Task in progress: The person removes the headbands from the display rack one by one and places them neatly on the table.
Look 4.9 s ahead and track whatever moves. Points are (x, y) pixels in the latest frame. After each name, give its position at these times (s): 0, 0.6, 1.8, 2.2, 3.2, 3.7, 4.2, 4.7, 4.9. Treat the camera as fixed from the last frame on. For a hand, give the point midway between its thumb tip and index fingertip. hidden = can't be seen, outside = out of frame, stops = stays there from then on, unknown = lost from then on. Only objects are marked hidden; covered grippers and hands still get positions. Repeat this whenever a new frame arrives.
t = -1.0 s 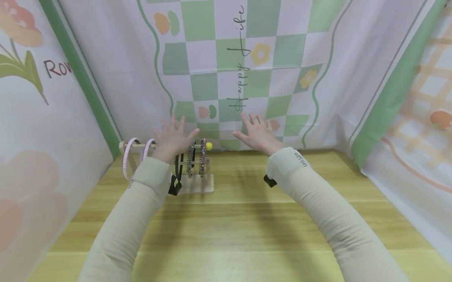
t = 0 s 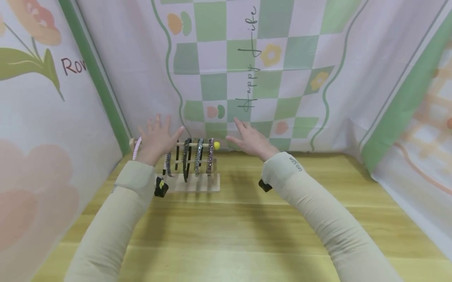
left hand: (185, 120) (160, 123) (139, 150) (144, 164) (151, 179) (159, 184) stops

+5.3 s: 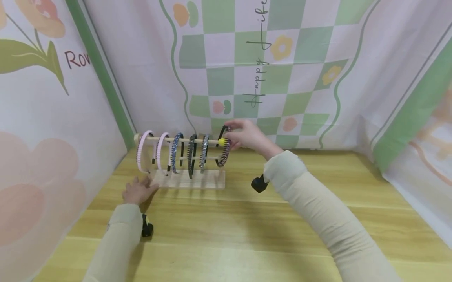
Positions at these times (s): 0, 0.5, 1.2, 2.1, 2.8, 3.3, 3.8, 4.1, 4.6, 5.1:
black headband with purple beads: (223, 147) (228, 147) (238, 141) (251, 145) (253, 157) (253, 166) (253, 168) (251, 171) stops
right hand: (233, 130) (242, 129) (259, 126) (272, 138) (273, 152) (270, 162) (271, 172) (269, 180) (267, 184) (267, 183)

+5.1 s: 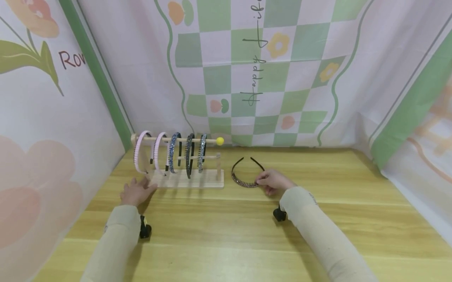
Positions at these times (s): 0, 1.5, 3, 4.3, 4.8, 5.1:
right hand: (266, 182) (261, 138) (225, 128) (207, 140) stops

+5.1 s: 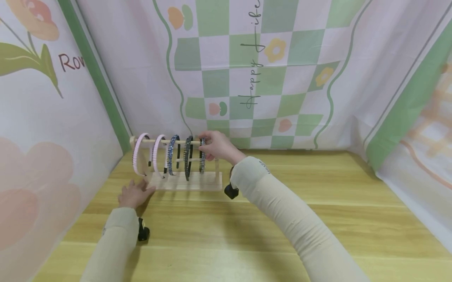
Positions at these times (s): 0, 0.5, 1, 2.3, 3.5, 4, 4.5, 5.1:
black headband with silver-blue beads: (203, 155) (206, 151) (209, 148) (241, 135) (270, 147) (274, 154) (281, 165) (282, 173)
right hand: (207, 142) (213, 137) (217, 133) (257, 123) (290, 139) (295, 147) (304, 161) (306, 176)

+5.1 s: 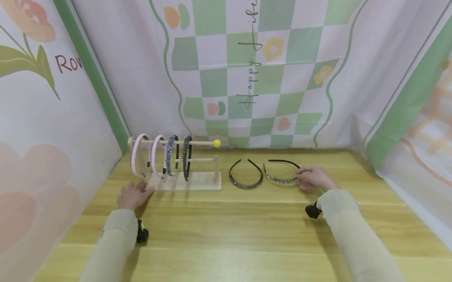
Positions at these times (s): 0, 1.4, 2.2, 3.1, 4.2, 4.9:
right hand: (306, 175) (301, 185) (297, 172) (286, 153) (256, 128) (235, 123)

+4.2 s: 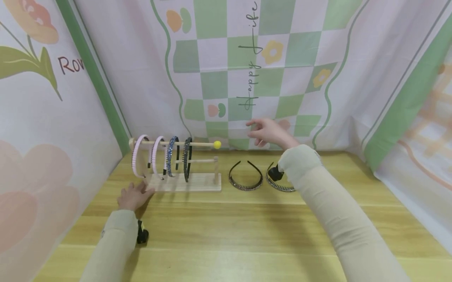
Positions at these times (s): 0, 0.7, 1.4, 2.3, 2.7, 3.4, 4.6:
black headband with dark green beads: (187, 158) (187, 158) (187, 158) (187, 158) (188, 159) (190, 156) (208, 136)
right hand: (256, 130) (235, 125) (215, 126) (195, 138) (191, 141) (195, 141) (222, 120)

